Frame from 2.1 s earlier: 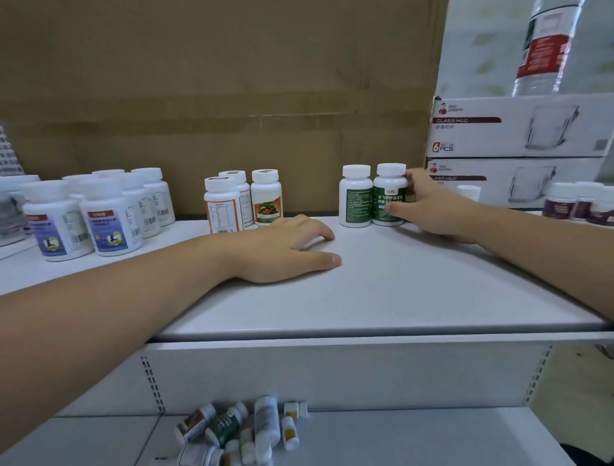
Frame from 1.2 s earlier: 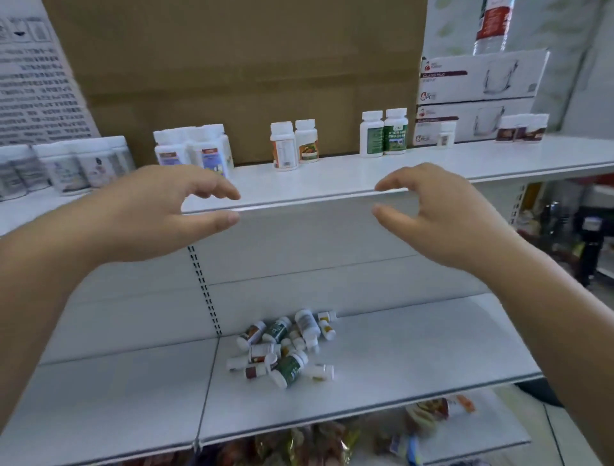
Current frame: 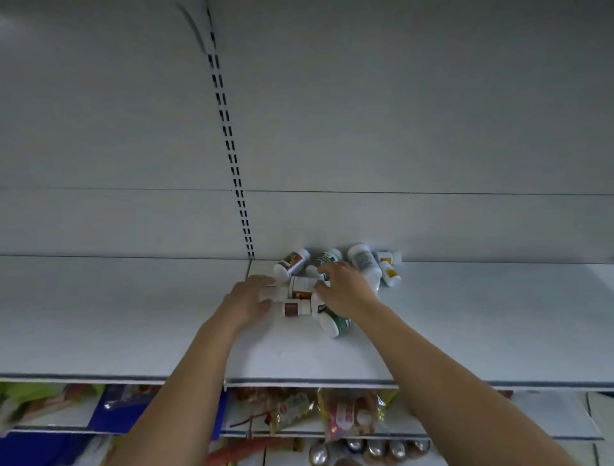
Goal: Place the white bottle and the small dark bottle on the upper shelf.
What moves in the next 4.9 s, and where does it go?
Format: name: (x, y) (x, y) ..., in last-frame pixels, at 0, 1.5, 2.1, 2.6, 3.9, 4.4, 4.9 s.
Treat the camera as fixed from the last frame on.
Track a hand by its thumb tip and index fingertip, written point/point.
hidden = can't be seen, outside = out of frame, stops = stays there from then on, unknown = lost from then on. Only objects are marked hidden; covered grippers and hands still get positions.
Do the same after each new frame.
white bottle with orange label: (305, 288) hidden outside outside hidden outside outside
small bottle with dark red label: (272, 294) hidden outside outside outside outside outside

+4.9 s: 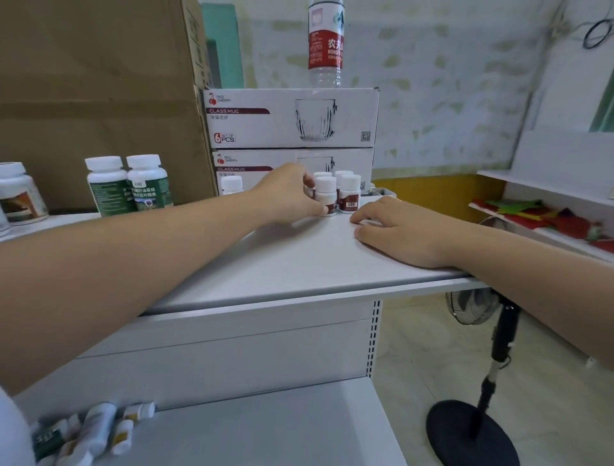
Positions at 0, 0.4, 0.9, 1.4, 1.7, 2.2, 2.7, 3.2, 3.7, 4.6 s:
white bottle with green label: outside outside outside outside outside outside outside outside outside (114, 200)
small bottle with dark red label: outside outside outside outside outside outside outside outside outside (27, 230)
left hand: (327, 211)/(315, 197) (228, 237)/(225, 226) outside outside outside outside outside outside outside (19, 235)/(43, 212)
right hand: (354, 223)/(346, 221) (318, 229)/(316, 212) outside/(34, 293) outside outside outside outside outside outside (108, 217)/(112, 163)

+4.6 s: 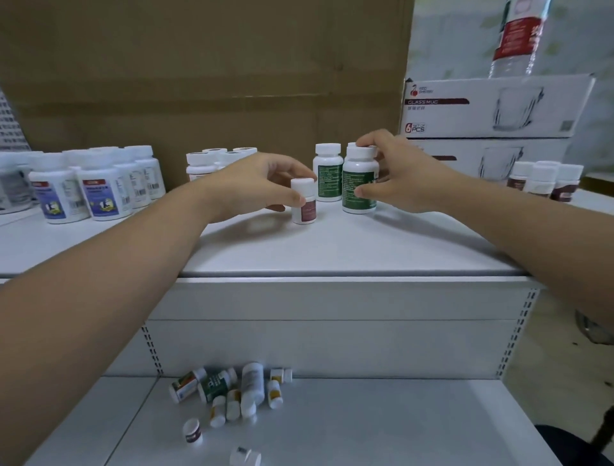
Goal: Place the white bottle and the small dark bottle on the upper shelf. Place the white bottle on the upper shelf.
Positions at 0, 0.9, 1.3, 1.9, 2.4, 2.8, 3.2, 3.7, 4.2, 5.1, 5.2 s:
small bottle with dark red label: (304, 201) (520, 196) (560, 194) (556, 188) stops
white bottle with orange label: (188, 384) (188, 384) (188, 384) (188, 384) (188, 384) (188, 384) (188, 384) (188, 384) (184, 381) outside outside
white bottle with green label: (217, 384) (217, 384) (217, 384) (217, 384) (217, 384) (217, 384) (217, 384) (217, 384) (205, 385) (83, 395) (112, 353)
left hand: (300, 204)/(313, 187) (540, 189)/(543, 176) (575, 188)/(566, 169) (534, 199)/(513, 194) (347, 235)/(342, 226) (69, 413)/(80, 373) outside (145, 407)/(144, 395) (184, 390)/(177, 393) outside/(26, 331) outside/(53, 277)
right hand: (353, 195)/(354, 148) (593, 221)/(567, 208) outside/(588, 209) outside/(591, 212) (551, 233)/(523, 208) (380, 382)/(372, 322) outside (208, 385)/(214, 376) (192, 377)/(223, 357) (37, 402)/(84, 323) (76, 361)/(109, 278)

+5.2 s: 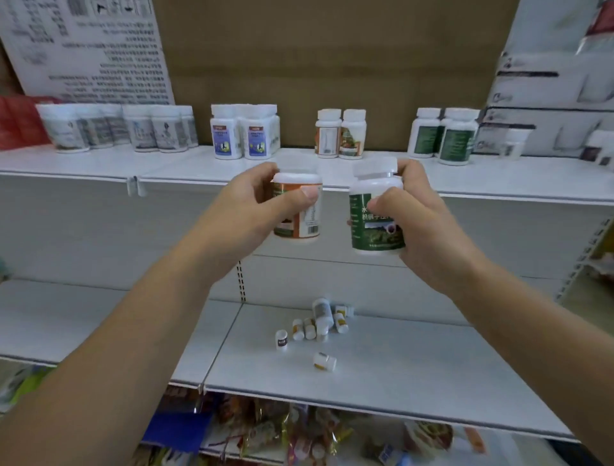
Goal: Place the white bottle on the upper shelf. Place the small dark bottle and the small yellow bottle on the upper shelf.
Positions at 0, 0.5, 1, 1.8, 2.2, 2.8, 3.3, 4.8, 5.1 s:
white bottle with orange label: (296, 198) (355, 146) (353, 139) stops
white bottle with green label: (376, 207) (452, 147) (428, 139) (429, 130) stops
small bottle with dark red label: (281, 339) (281, 339) (281, 339) (281, 339) (281, 339) (281, 339) (281, 337) (460, 135) (516, 165)
small bottle with yellow label: (324, 362) (324, 362) (324, 362) (324, 362) (324, 362) (324, 362) (324, 362) outside (612, 164)
left hand: (324, 189)/(305, 176) (366, 144)/(359, 119) (355, 142)/(360, 111) (344, 142)/(334, 110) (298, 183)/(293, 164) (228, 315)/(225, 295) (280, 339)/(276, 324) (477, 165)/(482, 139) (544, 176)/(537, 157)
right hand: (372, 203)/(368, 169) (440, 146)/(447, 110) (423, 144)/(424, 105) (432, 137)/(431, 102) (404, 183)/(405, 163) (365, 333)/(369, 311) (327, 364)/(329, 343) outside/(608, 144) (603, 170)/(601, 145)

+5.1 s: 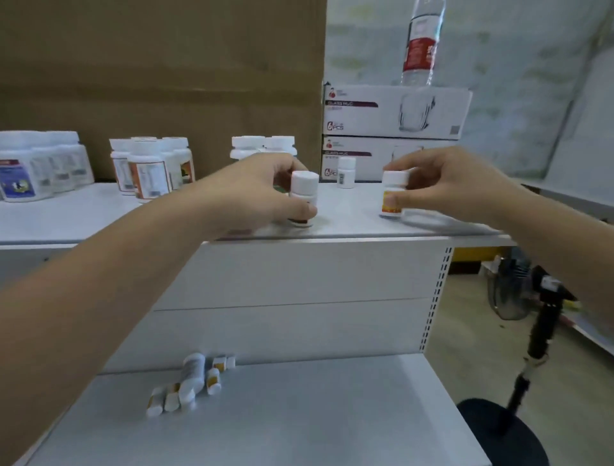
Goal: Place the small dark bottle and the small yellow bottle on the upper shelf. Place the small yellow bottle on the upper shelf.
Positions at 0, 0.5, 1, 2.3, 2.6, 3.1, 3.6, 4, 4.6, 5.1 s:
small bottle with dark red label: (303, 199) (344, 181) (343, 177) (461, 182) (454, 182) (455, 178) (455, 178) (455, 178) hidden hidden
small bottle with yellow label: (393, 194) (369, 176) (364, 174) hidden hidden hidden (365, 172) stops
left hand: (321, 211)/(315, 190) (350, 190)/(352, 161) (351, 179)/(352, 161) (468, 178)/(474, 166) (462, 171)/(468, 162) (436, 174)/(432, 165) (259, 215)/(255, 211) outside (81, 422)/(91, 405) (155, 397)/(150, 385)
right hand: (382, 201)/(380, 175) (372, 182)/(367, 156) (368, 179)/(361, 155) (493, 202)/(474, 201) (493, 202)/(476, 201) (490, 202)/(476, 201) (391, 207)/(383, 195) (241, 348)/(241, 314) (168, 399)/(169, 386) (175, 402)/(172, 386)

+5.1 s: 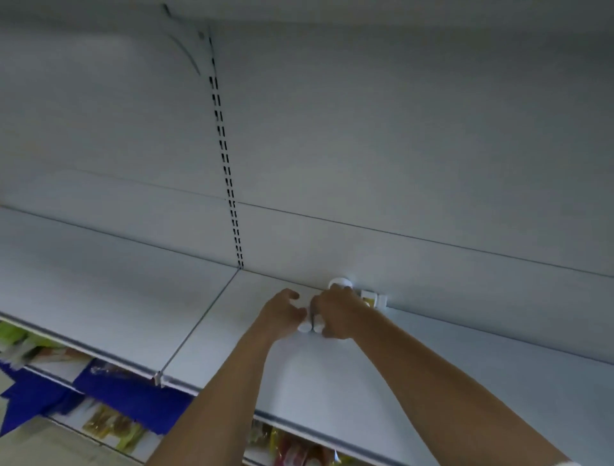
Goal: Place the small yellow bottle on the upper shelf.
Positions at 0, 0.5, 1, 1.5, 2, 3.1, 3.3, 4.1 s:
small bottle with yellow label: (304, 322) (295, 296) (242, 256) hidden outside outside stops
small bottle with yellow label: (319, 322) (318, 298) (468, 272) hidden hidden outside outside hidden
left hand: (304, 313)/(296, 298) (304, 301)/(306, 287) (301, 265)/(307, 209) unknown
right hand: (326, 326)/(320, 307) (317, 291)/(320, 293) (482, 175)/(407, 254) unknown

